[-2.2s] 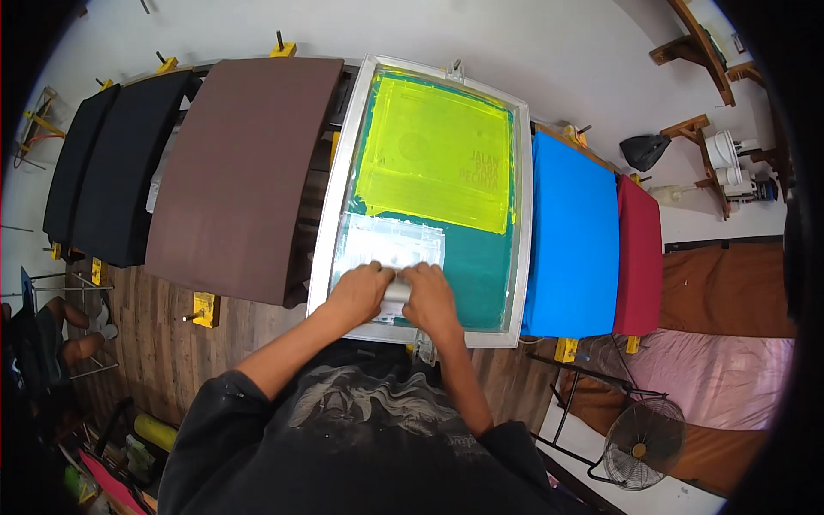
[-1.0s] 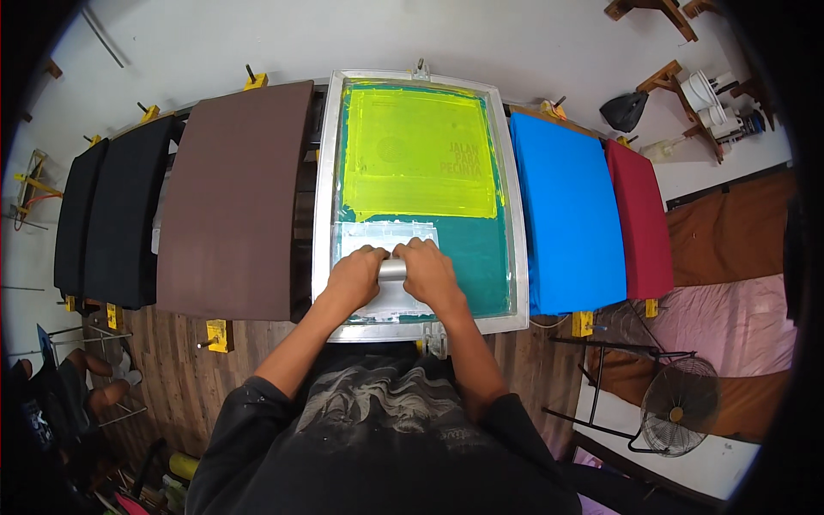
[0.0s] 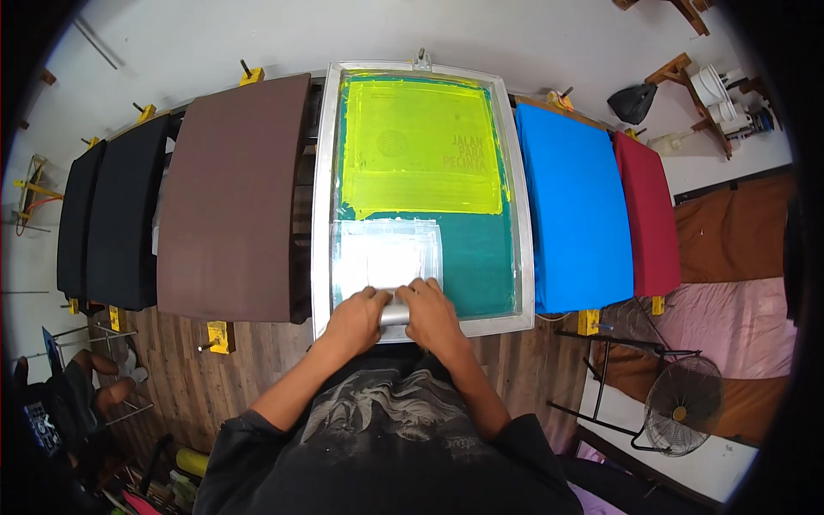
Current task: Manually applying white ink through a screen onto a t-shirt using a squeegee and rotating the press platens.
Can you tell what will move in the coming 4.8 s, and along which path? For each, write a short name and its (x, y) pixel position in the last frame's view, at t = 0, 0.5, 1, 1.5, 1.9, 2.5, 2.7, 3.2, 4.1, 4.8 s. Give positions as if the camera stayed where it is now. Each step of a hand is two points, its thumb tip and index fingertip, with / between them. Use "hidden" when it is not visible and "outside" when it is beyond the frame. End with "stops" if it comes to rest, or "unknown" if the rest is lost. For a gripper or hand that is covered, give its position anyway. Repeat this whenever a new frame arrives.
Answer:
aluminum-handled squeegee: (394, 310) (387, 264) (386, 285) (386, 245) (391, 306) (396, 296) (400, 328) (403, 274) (406, 311) (399, 320)
left hand: (372, 325)/(386, 298) (365, 274)/(381, 252) (367, 295)/(382, 276) (366, 253)/(382, 238) (372, 312)/(385, 290) (379, 300)/(385, 283) (382, 337)/(393, 312) (383, 278)/(392, 266) (382, 317)/(393, 299) (380, 322)/(391, 301)
right hand: (414, 318)/(400, 297) (408, 267)/(397, 250) (408, 292)/(398, 275) (404, 251)/(397, 238) (409, 311)/(401, 292) (417, 300)/(403, 280) (419, 338)/(405, 314) (419, 276)/(408, 262) (421, 318)/(408, 294) (420, 326)/(404, 301)

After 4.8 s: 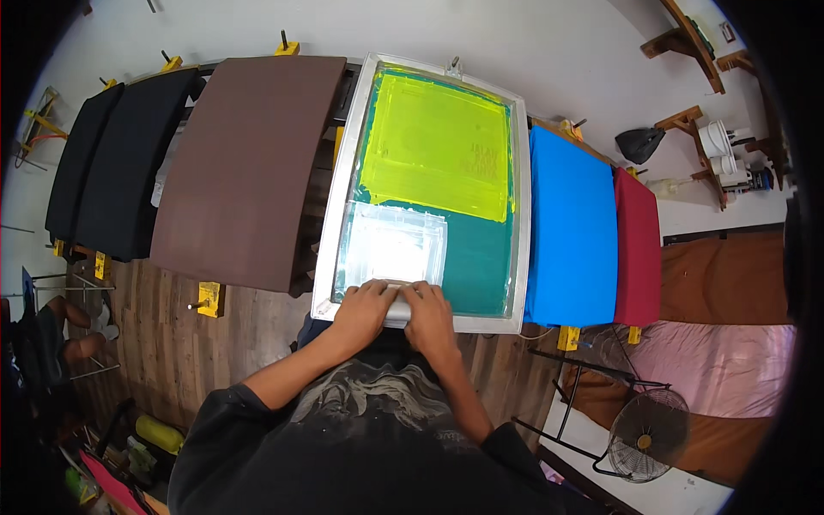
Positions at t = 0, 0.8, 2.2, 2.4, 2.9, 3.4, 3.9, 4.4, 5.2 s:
aluminum-handled squeegee: (398, 306) (398, 276) (403, 231) (403, 267) (389, 234) (373, 301) (420, 228) (409, 281) (412, 282)
left hand: (379, 306)/(393, 287) (379, 278)/(394, 265) (378, 239)/(389, 231) (384, 266)/(393, 260) (364, 239)/(375, 233) (354, 308)/(367, 292) (397, 238)/(404, 228) (381, 290)/(393, 282) (400, 290)/(401, 276)
right hand: (416, 315)/(406, 289) (411, 285)/(407, 268) (417, 242)/(409, 228) (415, 272)/(408, 256) (403, 243)/(398, 233) (394, 304)/(384, 291) (435, 241)/(424, 227) (425, 293)/(416, 282) (424, 302)/(416, 275)

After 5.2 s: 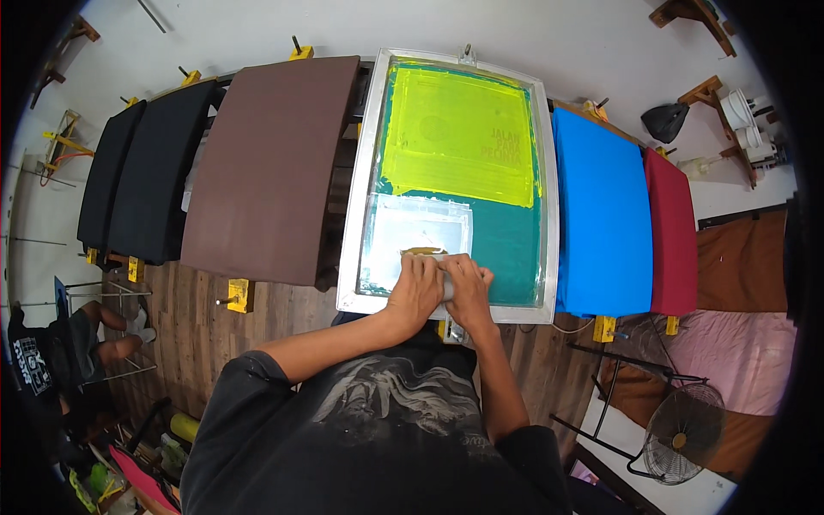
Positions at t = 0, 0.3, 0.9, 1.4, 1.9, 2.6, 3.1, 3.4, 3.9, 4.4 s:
aluminum-handled squeegee: (436, 273) (434, 270) (405, 281) (417, 291) (413, 287) (417, 285) (425, 289) (425, 267) (429, 234) (426, 262)
left hand: (425, 282)/(426, 267) (413, 282)/(434, 259) (385, 287)/(402, 268) (400, 297)/(411, 277) (393, 293)/(410, 272) (395, 292)/(414, 267) (400, 295)/(417, 275) (402, 274)/(418, 252) (405, 239)/(420, 226) (408, 257)/(418, 254)
right hand: (450, 293)/(441, 266) (452, 283)/(443, 264) (426, 293)/(410, 272) (440, 303)/(423, 280) (434, 300)/(420, 277) (442, 298)/(428, 270) (445, 304)/(433, 274) (444, 282)/(434, 254) (445, 240)/(438, 225) (443, 267)/(435, 253)

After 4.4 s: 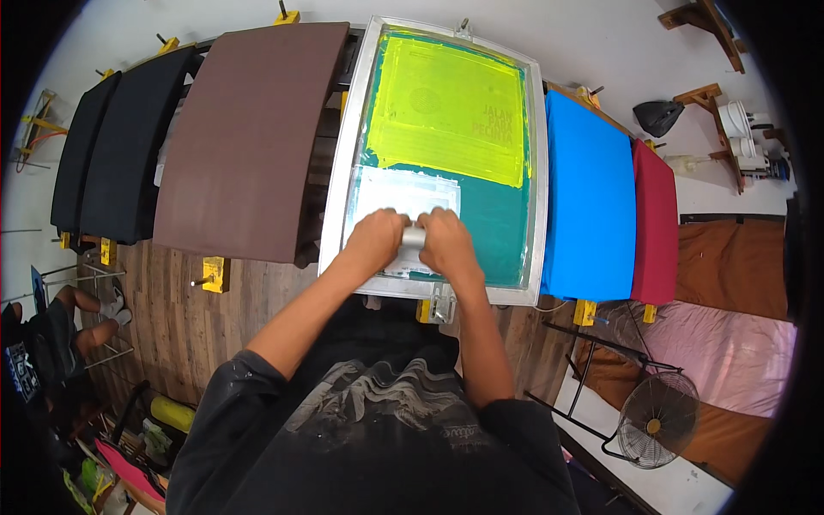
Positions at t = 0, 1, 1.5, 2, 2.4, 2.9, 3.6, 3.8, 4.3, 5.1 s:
aluminum-handled squeegee: (412, 238) (413, 253) (407, 268) (413, 198) (413, 215) (410, 265) stops
left hand: (394, 233)/(404, 229) (386, 258)/(400, 246) (388, 267)/(395, 258) (388, 202)/(401, 192) (391, 214)/(402, 207) (388, 264)/(399, 253) (385, 268)/(397, 255) (387, 267)/(400, 253) stops
right hand: (429, 243)/(421, 229) (430, 260)/(419, 244) (427, 276)/(417, 258) (431, 203)/(420, 192) (431, 222)/(422, 207) (428, 269)/(420, 256) (448, 311)/(444, 309) stops

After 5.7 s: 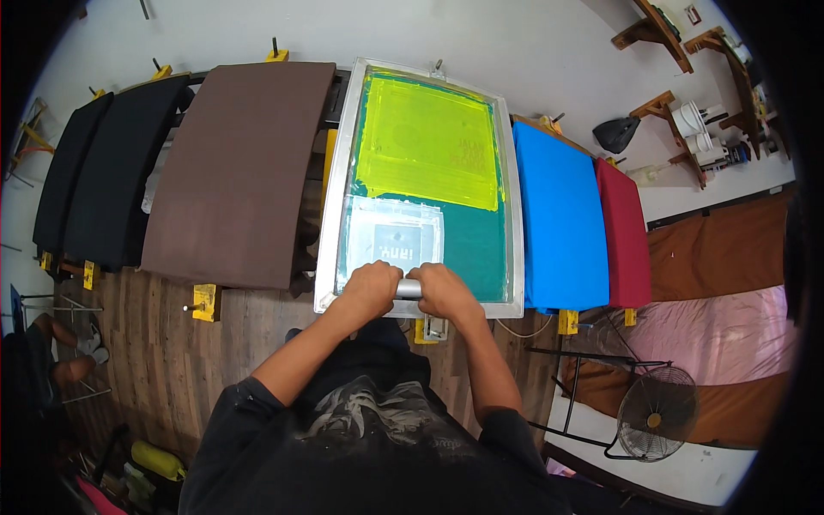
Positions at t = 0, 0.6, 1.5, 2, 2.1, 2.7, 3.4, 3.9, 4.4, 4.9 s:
aluminum-handled squeegee: (406, 288) (399, 269) (400, 296) (387, 251) (387, 275) (375, 234) (401, 236) (396, 294) (399, 257) (401, 246)
left hand: (384, 290)/(390, 283) (378, 272)/(393, 255) (380, 303)/(396, 282) (368, 257)/(387, 237) (368, 284)/(388, 259) (360, 244)/(380, 228) (381, 238)/(393, 229) (373, 300)/(391, 279) (378, 262)/(393, 246) (380, 252)/(393, 240)
right hand: (426, 297)/(414, 284) (418, 279)/(411, 258) (420, 307)/(411, 283) (407, 253)/(400, 241) (408, 277)/(399, 260) (397, 244)/(391, 233) (419, 238)/(410, 231) (414, 297)/(404, 283) (418, 262)/(407, 247) (420, 252)/(407, 237)

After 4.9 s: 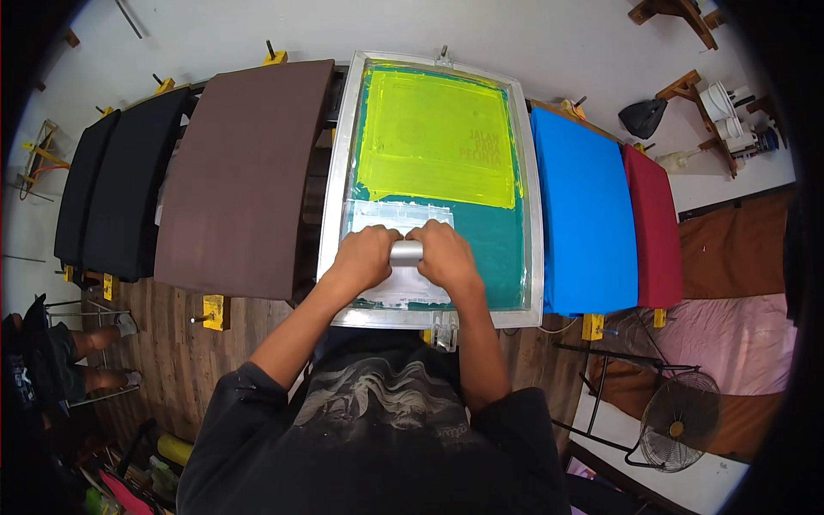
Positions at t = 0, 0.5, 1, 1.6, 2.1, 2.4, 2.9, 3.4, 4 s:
aluminum-handled squeegee: (406, 252) (406, 299) (403, 268) (407, 250) (403, 253) (405, 253) (407, 269) (405, 255) (409, 252)
left hand: (383, 259)/(397, 246) (384, 311)/(398, 288) (380, 274)/(397, 257) (383, 256)/(397, 244) (383, 260)/(390, 250) (384, 257)/(395, 242) (380, 282)/(395, 263) (383, 258)/(397, 245) (384, 257)/(398, 248)
right hand: (427, 258)/(413, 242) (430, 309)/(412, 287) (423, 275)/(412, 257) (428, 254)/(415, 238) (422, 257)/(413, 244) (426, 259)/(414, 241) (428, 275)/(415, 260) (424, 262)/(414, 247) (426, 259)/(418, 248)

